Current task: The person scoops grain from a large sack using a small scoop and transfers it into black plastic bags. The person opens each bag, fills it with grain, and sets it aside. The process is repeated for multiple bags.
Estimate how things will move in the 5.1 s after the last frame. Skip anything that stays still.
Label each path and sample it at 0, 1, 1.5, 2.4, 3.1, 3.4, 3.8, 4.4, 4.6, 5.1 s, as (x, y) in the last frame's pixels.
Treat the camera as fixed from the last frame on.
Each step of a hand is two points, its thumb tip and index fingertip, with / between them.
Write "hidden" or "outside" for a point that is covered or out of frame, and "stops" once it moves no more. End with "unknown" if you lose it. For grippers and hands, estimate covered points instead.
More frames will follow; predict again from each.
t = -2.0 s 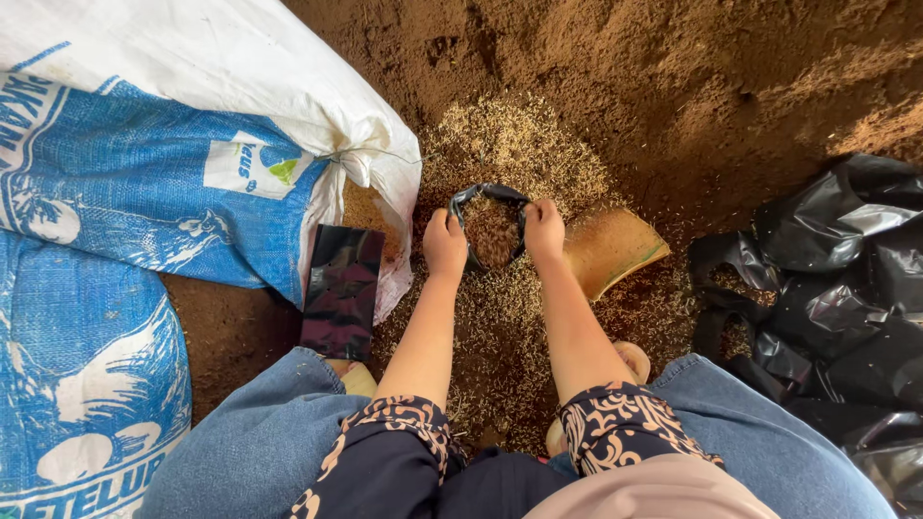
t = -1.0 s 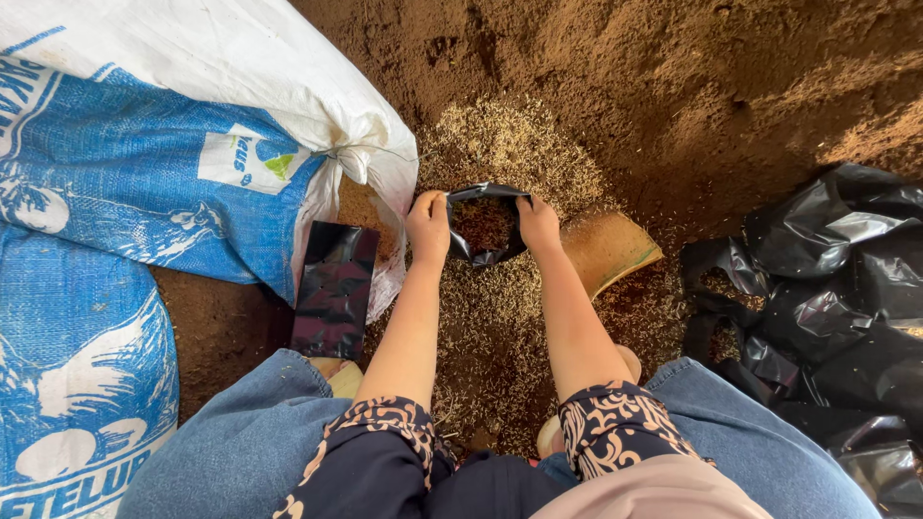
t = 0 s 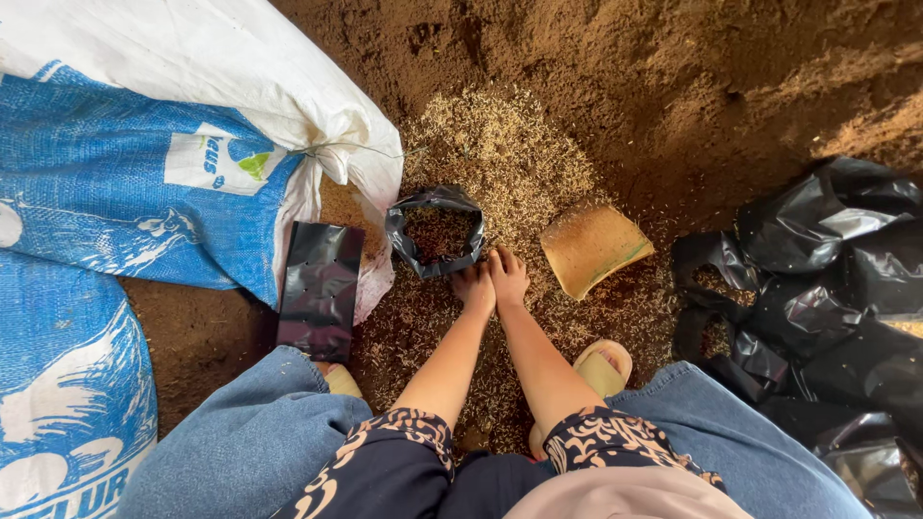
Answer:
open black plastic planting bag: (436, 232) (434, 219) (453, 213) (492, 226) (495, 224) (484, 224) (521, 217) (537, 231) (528, 231) (505, 209)
left hand: (489, 266)/(478, 256) (425, 214)/(417, 189) (407, 204)/(400, 207) (455, 207)/(442, 197) (459, 225)/(437, 219) (455, 233)/(448, 236) (519, 252)/(513, 254) (506, 220)/(502, 196) (498, 213)/(489, 213) (500, 245)/(475, 247)
right hand: (492, 252)/(500, 245) (459, 202)/(472, 184) (500, 196)/(503, 197) (521, 189)/(523, 187) (545, 233)/(551, 223) (515, 219)/(503, 216) (501, 238)/(495, 237) (565, 228)/(575, 232) (559, 233)/(569, 232) (536, 181)/(535, 172)

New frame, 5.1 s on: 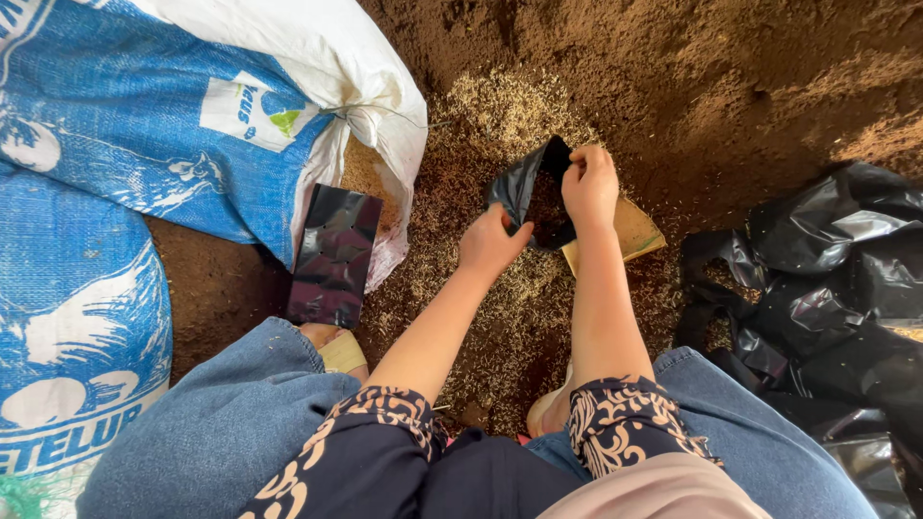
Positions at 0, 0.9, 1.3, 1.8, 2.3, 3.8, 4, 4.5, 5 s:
open black plastic planting bag: (535, 195) (541, 195) (548, 195) (540, 200) (547, 192) (555, 195) (543, 203) (530, 204) (538, 200)
left hand: (527, 229)/(502, 229) (537, 210)/(529, 214) (524, 200)/(515, 203) (517, 191)/(511, 196) (493, 196)/(494, 199) (488, 208)/(484, 203) (478, 216)/(474, 215) (496, 159)/(476, 189) (502, 225)/(488, 230)
right hand: (570, 169)/(569, 161) (508, 215)/(506, 208) (510, 210)/(508, 223) (517, 196)/(509, 211) (564, 217)/(572, 199) (524, 247)/(530, 252) (522, 255)/(529, 259) (550, 187)/(540, 195) (503, 223)/(499, 228)

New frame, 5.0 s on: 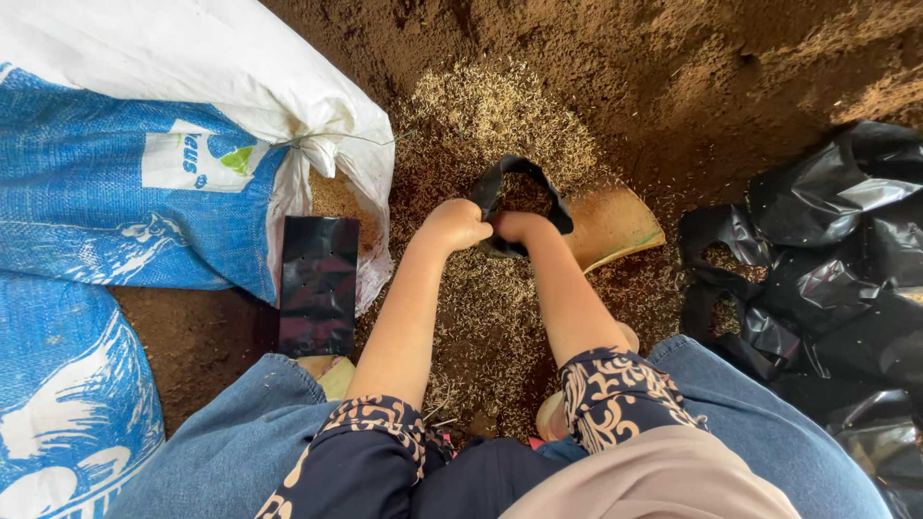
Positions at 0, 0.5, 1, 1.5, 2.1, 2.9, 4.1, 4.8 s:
open black plastic planting bag: (518, 202) (517, 211) (522, 219) (516, 233) (530, 232) (530, 235) (520, 225) (423, 213)
left hand: (482, 232)/(470, 239) (510, 196)/(490, 176) (505, 173)/(502, 181) (489, 253)/(473, 237) (505, 217)/(501, 216) (463, 209)/(466, 219) (493, 249)/(475, 271) (389, 191)/(381, 192)
right hand: (486, 228)/(484, 233) (520, 207)/(520, 200) (569, 225)/(569, 222) (532, 181)/(533, 173) (499, 244)/(501, 218) (503, 244)/(497, 225) (544, 207)/(561, 177) (464, 217)/(474, 229)

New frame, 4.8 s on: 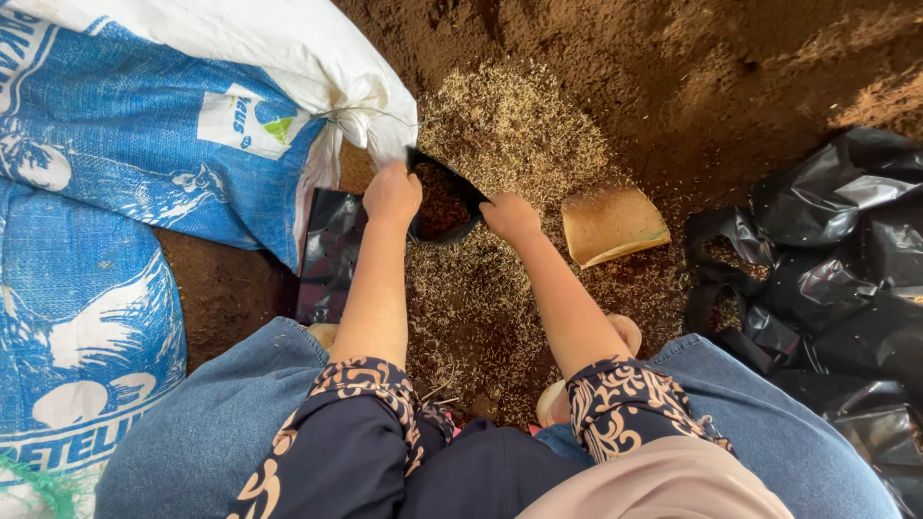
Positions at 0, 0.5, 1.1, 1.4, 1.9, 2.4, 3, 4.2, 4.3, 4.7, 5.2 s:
open black plastic planting bag: (443, 199) (430, 209) (430, 209) (430, 209) (430, 209) (430, 209) (431, 206) (430, 208) stops
yellowish plastic scoop: (613, 225) (613, 225) (623, 216) (603, 217) (573, 219) (574, 212) (530, 165) (563, 173) (588, 199) (599, 251) (562, 249)
left hand: (413, 174)/(404, 175) (518, 188)/(516, 190) (537, 208)/(511, 179) (517, 176)/(488, 147) (535, 198)/(509, 174) (526, 197)/(526, 185) (412, 204)/(394, 193) (405, 209)/(397, 208) (398, 220)/(400, 224) (480, 285)/(442, 268) (525, 252)/(485, 242)
right hand: (483, 203)/(491, 217) (627, 211)/(677, 211) (634, 232)/(666, 205) (610, 237)/(642, 214) (576, 242)/(602, 232) (579, 226)/(577, 221) (543, 165)/(553, 152) (583, 173)/(624, 138) (596, 198)/(638, 171) (615, 250)/(649, 230) (575, 259)/(597, 242)

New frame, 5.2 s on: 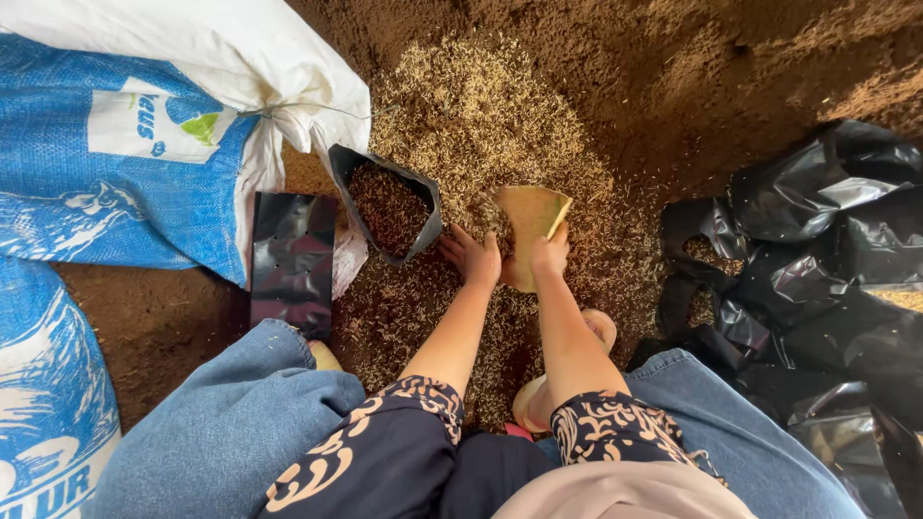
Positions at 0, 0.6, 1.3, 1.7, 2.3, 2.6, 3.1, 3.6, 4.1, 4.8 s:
open black plastic planting bag: (387, 203) (387, 203) (384, 196) (387, 196) (390, 188) (387, 191) (422, 186) (444, 167) (456, 173) (458, 170)
yellowish plastic scoop: (531, 232) (529, 214) (442, 148) (369, 154) (582, 160) (567, 171) stops
left hand: (492, 234)/(450, 224) (500, 202)/(496, 189) (361, 196)/(332, 176) (364, 197)/(336, 176) (360, 190)/(336, 176) (345, 168)/(334, 167) (385, 169)/(379, 170) (397, 165)/(381, 168) (420, 185)/(410, 189) (411, 177)/(407, 195)
right hand: (545, 240)/(568, 221) (539, 219)/(544, 214) (463, 144)/(491, 102) (405, 172)/(411, 104) (598, 170)/(592, 181) (498, 179)/(490, 199) (470, 176)/(473, 186) (491, 150)/(509, 161) (501, 162)/(509, 164) (456, 173)/(440, 157)

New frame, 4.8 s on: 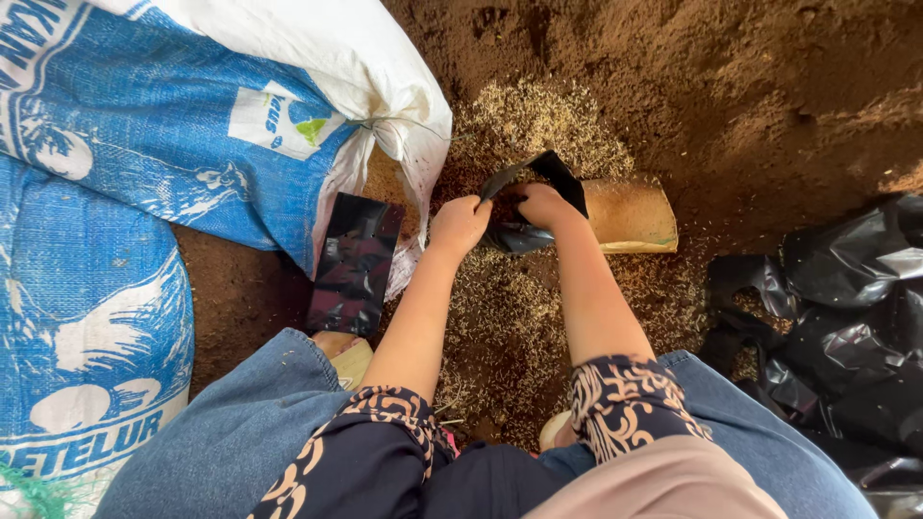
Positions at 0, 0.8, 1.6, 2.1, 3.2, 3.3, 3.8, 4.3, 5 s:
open black plastic planting bag: (528, 202) (530, 199) (523, 209) (528, 204) (528, 211) (535, 218) (696, 291) (691, 311) (691, 320)
left hand: (488, 201)/(479, 217) (498, 230)/(491, 248) (493, 208)/(480, 218) (495, 205)/(483, 213) (494, 209)/(482, 215) (503, 220)/(491, 224) (653, 310)/(640, 310) (665, 340)/(648, 343) (507, 362)/(496, 367)
right hand: (525, 204)/(511, 188) (521, 222)/(502, 218) (533, 214)/(524, 200) (564, 184)/(554, 178) (567, 225)/(570, 234) (575, 228)/(576, 238) (736, 277)/(741, 280) (742, 290)/(743, 287) (569, 320)/(568, 325)

